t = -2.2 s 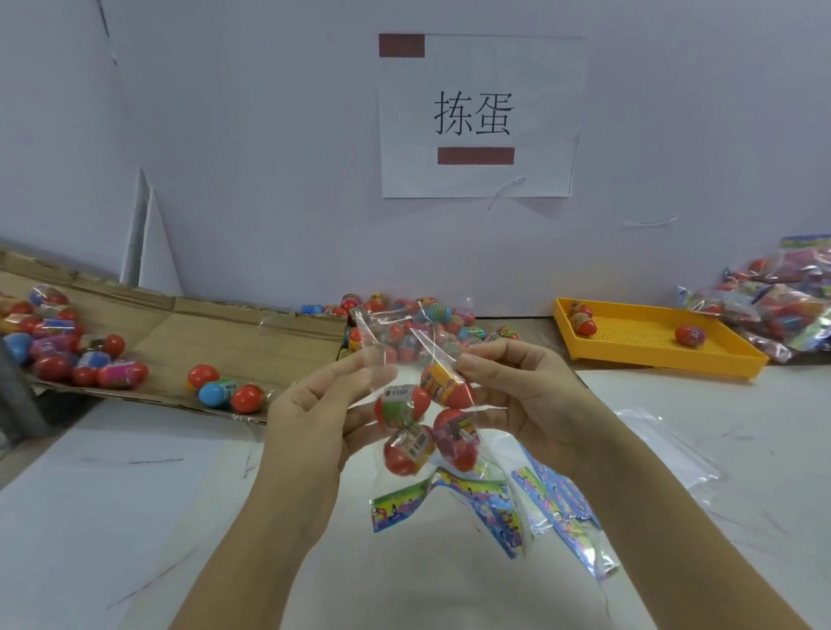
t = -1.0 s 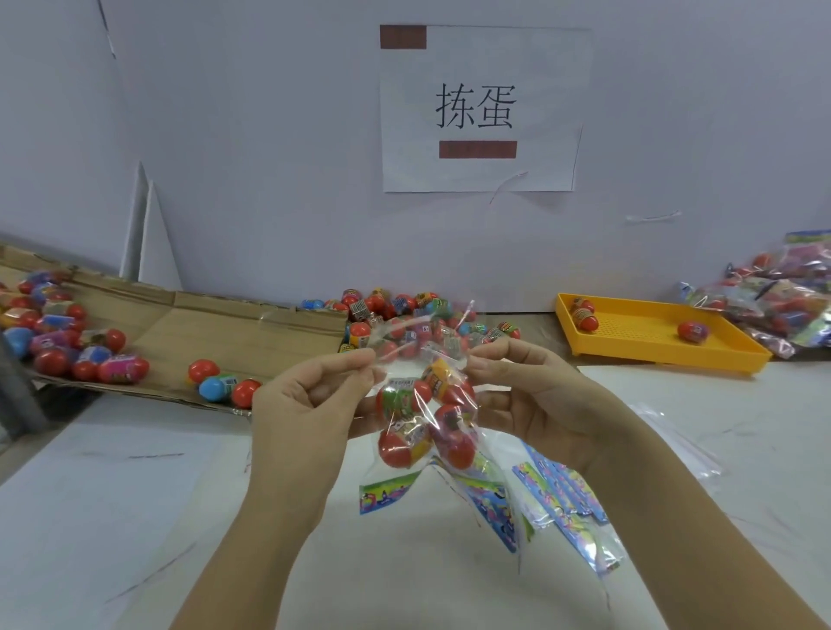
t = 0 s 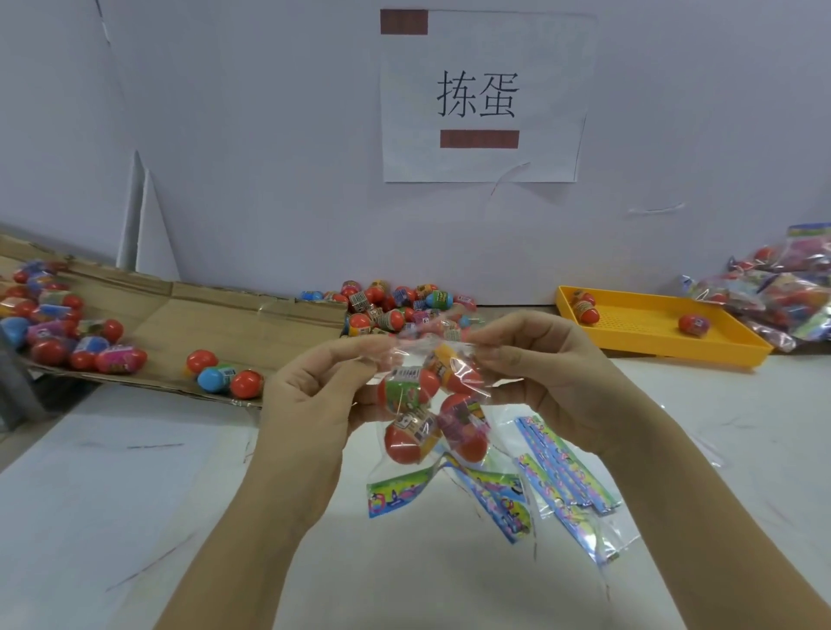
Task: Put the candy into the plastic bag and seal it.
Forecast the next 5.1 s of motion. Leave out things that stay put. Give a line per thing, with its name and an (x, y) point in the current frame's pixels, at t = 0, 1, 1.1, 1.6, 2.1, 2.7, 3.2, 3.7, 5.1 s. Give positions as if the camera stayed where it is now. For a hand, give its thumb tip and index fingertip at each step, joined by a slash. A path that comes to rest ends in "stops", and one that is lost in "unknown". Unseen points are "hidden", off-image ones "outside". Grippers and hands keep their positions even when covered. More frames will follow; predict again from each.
clear bag of four candy eggs: (435, 418) (450, 418) (450, 419) (456, 407) (464, 415) (458, 400) hidden hidden hidden
clear plastic bag with colorful header: hidden hidden hidden hidden hidden hidden (455, 410) (455, 410) (395, 397)
left hand: (370, 357)/(398, 348) (370, 384)/(396, 413) (367, 395)/(392, 419) (452, 432)/(408, 404) (437, 425)/(422, 387) (417, 415)/(422, 337) unknown
right hand: (483, 361)/(471, 343) (504, 354)/(506, 355) (502, 354)/(505, 357) (511, 347)/(512, 346) (562, 314)/(471, 299) (482, 384)/(456, 337) unknown

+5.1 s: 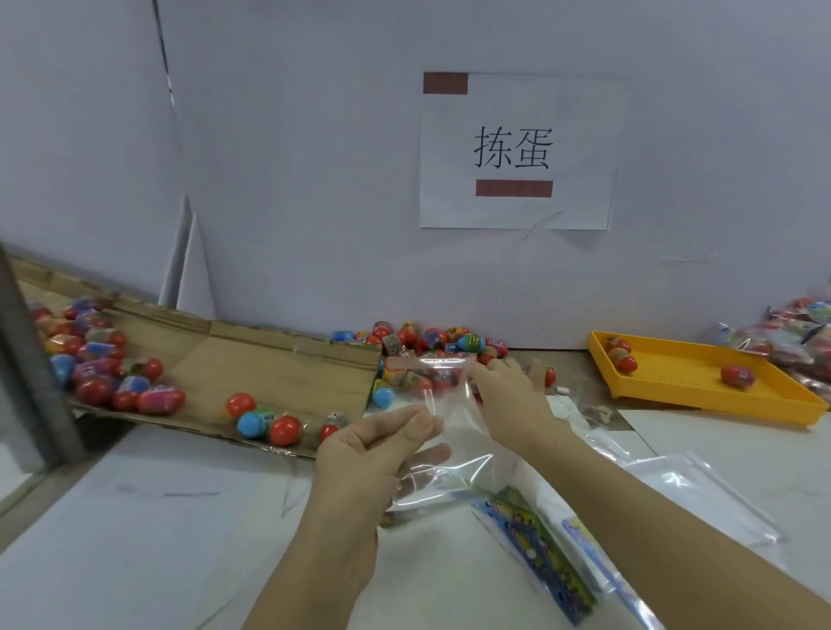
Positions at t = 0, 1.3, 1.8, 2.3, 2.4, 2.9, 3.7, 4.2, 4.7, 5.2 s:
clear plastic bag with colorful header: (435, 448) (466, 427) (464, 565) (486, 498) (481, 497) (471, 475) (469, 473) (462, 466) (458, 408) (469, 438)
red candy egg with green wrapper: hidden hidden (570, 468) (601, 367) (554, 387) (522, 403) (495, 436) (468, 513) (446, 434) (464, 473)
left hand: (435, 422)/(431, 413) (508, 476)/(473, 451) (522, 534)/(516, 508) (496, 481)/(494, 466) (493, 475)/(489, 456) (504, 482)/(484, 436) (521, 478)/(505, 410) (479, 430)/(457, 390) (496, 472)/(488, 431) (472, 426)/(479, 424)
right hand: (481, 390)/(465, 374) (495, 422)/(493, 427) (521, 494)/(524, 499) (589, 407)/(591, 344) (544, 416)/(538, 361) (510, 429)/(517, 385) (490, 424)/(487, 425) (434, 490)/(437, 418) (473, 439)/(466, 409) (493, 427)/(481, 412)

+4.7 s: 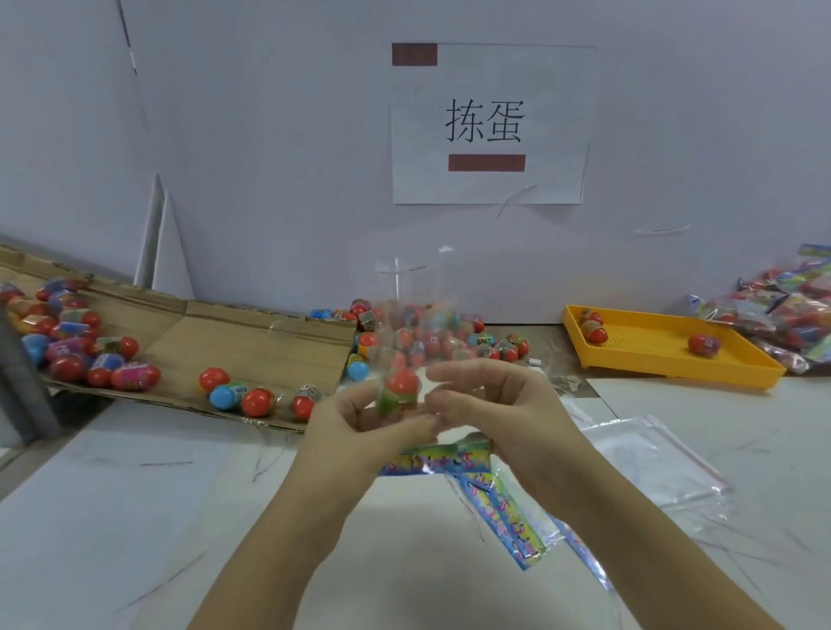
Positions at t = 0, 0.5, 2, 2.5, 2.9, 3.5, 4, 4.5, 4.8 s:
clear plastic bag with colorful header: (423, 377) (433, 405) (395, 398) (442, 409) (439, 414) (454, 424) (448, 416) (383, 377) (376, 374)
red candy egg with green wrapper: (397, 394) (414, 429) (380, 417) (412, 439) (415, 441) (415, 436) (415, 432) (363, 399) (354, 396)
red candy egg with gray label: hidden hidden (458, 344) (469, 341) (469, 382) (469, 406) (471, 430) (405, 378) (399, 374)
left hand: (441, 427)/(439, 391) (420, 385)/(431, 385) (430, 420)/(384, 362) (457, 446)/(432, 366) (466, 449)/(445, 371) (470, 441)/(442, 364) (466, 455)/(446, 386) (412, 399)/(394, 354) (406, 398)/(364, 337)
right hand: (426, 399)/(420, 372) (442, 386)/(431, 373) (450, 343)/(450, 324) (487, 347)/(495, 304) (476, 370)/(453, 359) (416, 412)/(424, 388) (436, 386)/(443, 350) (430, 345)/(441, 305) (389, 355)/(382, 328)

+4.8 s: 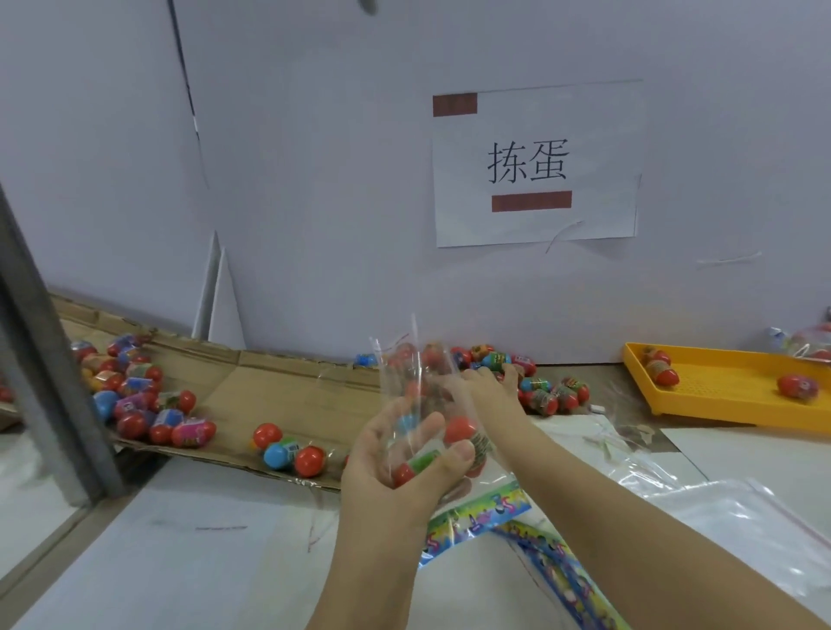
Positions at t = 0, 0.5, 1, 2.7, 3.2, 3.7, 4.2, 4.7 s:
clear plastic bag with colorful header: (439, 442) (434, 442) (486, 467) (417, 489) (447, 466) (464, 482) (476, 508) (506, 529)
red candy egg with green wrapper: (417, 468) (413, 472) (466, 510) (394, 512) (419, 530) (446, 549) (475, 569) (494, 575)
red candy egg with gray label: (464, 442) (458, 447) (505, 493) hidden (463, 491) (485, 504) (509, 537) (539, 548)
red candy egg with gray-green wrapper: hidden hidden (578, 355) (438, 464) (428, 474) (444, 489) (445, 503) (485, 521)
red candy egg with green barcode wrapper: hidden hidden hidden hidden (474, 322) (476, 451) (480, 475) (519, 469)
left hand: (476, 474)/(422, 397) (468, 466)/(410, 400) (529, 507)/(487, 423) (433, 432)/(422, 412) (505, 506)/(448, 390) (535, 526)/(478, 407) (541, 523)/(465, 402) (482, 450)/(508, 423)
right hand: (440, 404)/(430, 374) (485, 442)/(460, 417) (582, 383)/(602, 320) unknown

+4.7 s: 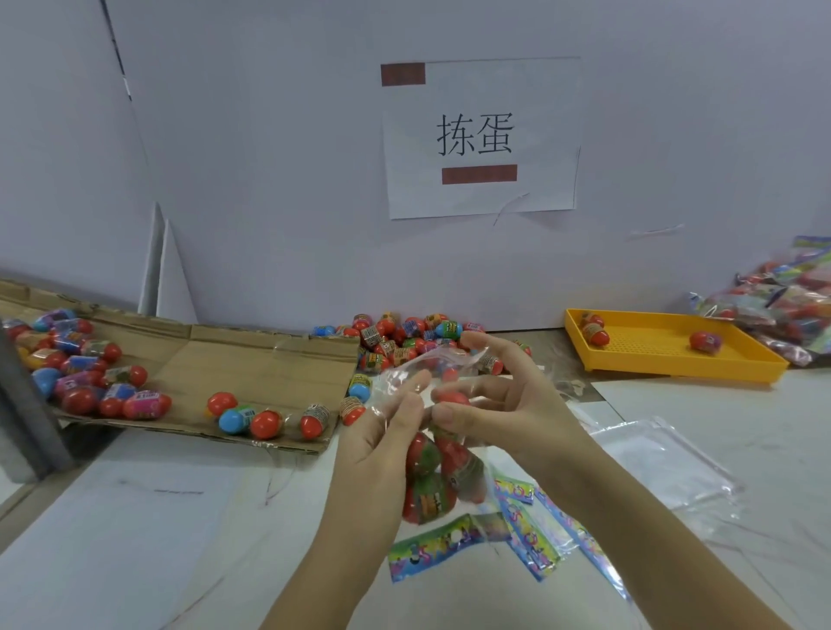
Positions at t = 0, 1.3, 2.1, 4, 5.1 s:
clear plastic bag with colorful header: (439, 461) (455, 487) (447, 480) (418, 465) (442, 423)
red candy egg with green wrapper: (427, 499) hidden (420, 524) (398, 505) (422, 454)
red candy egg with gray label: (466, 474) (457, 522) (459, 512) (438, 485) (472, 458)
red candy egg with gray-green wrapper: (421, 456) hidden (417, 475) (393, 457) (422, 411)
red candy egg with green barcode wrapper: (451, 410) (461, 470) (452, 451) (424, 431) (466, 408)
thin adhesive backing strip: hidden (458, 383) (573, 356) hidden hidden
left hand: (418, 395)/(443, 372) (441, 413)/(460, 363) (403, 398)/(422, 350) (378, 384)/(362, 340) (376, 383)/(400, 383)
right hand: (435, 416)/(452, 331) (472, 388)/(468, 388) (607, 329)/(609, 333) (489, 365)/(466, 350) (483, 394)/(475, 391)

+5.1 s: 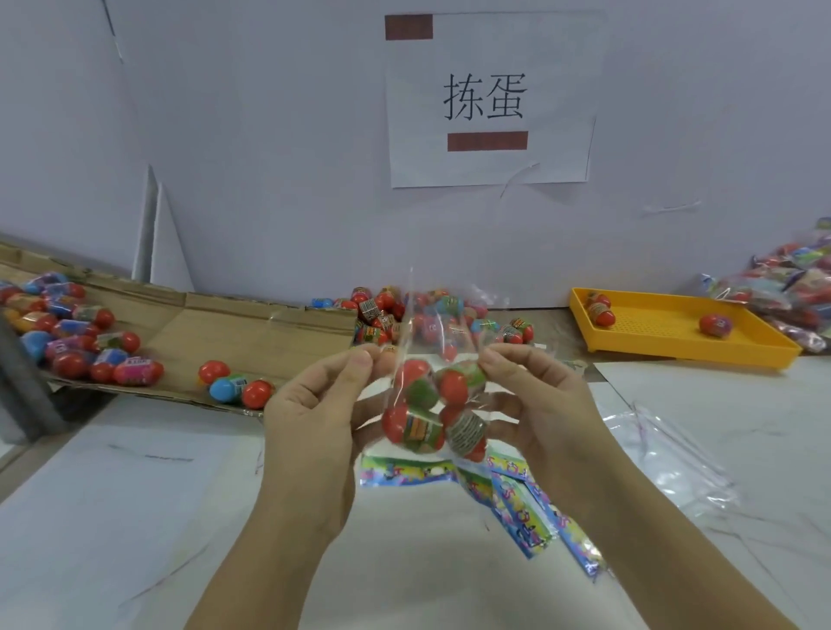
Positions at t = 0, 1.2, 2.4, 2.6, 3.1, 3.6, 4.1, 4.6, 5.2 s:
clear plastic bag with colorful header: (435, 396) (448, 425) (445, 436) (454, 428) (446, 426) (510, 428) hidden hidden hidden
red candy egg with green wrapper: (413, 427) (425, 446) (422, 452) (428, 444) (423, 444) (483, 446) hidden hidden hidden
red candy egg with gray label: (465, 433) (482, 439) (477, 451) (485, 441) (477, 439) (545, 441) hidden hidden hidden
red candy egg with gray-green wrapper: (414, 383) (418, 397) (417, 405) (422, 395) (413, 395) (474, 394) hidden hidden hidden
red candy egg with green barcode wrapper: (461, 382) (466, 391) (461, 402) (467, 393) (454, 394) (526, 386) hidden hidden hidden
empty clear plastic bag with colorful header: hidden hidden hidden hidden hidden hidden (487, 423) (487, 423) (426, 498)
left hand: (367, 353)/(392, 354) (388, 364)/(409, 351) (376, 389)/(396, 410) (371, 408)/(398, 432) (438, 397)/(433, 377) (451, 400)/(439, 374) (414, 414)/(430, 385) (398, 394)/(407, 383) (394, 364)/(463, 411)
right hand: (479, 368)/(472, 365) (511, 379)/(505, 362) (474, 408)/(447, 377) (472, 400)/(474, 391) (470, 392)/(456, 378) (516, 397)/(513, 362) outside (579, 483)/(597, 422) (444, 505)/(409, 432)

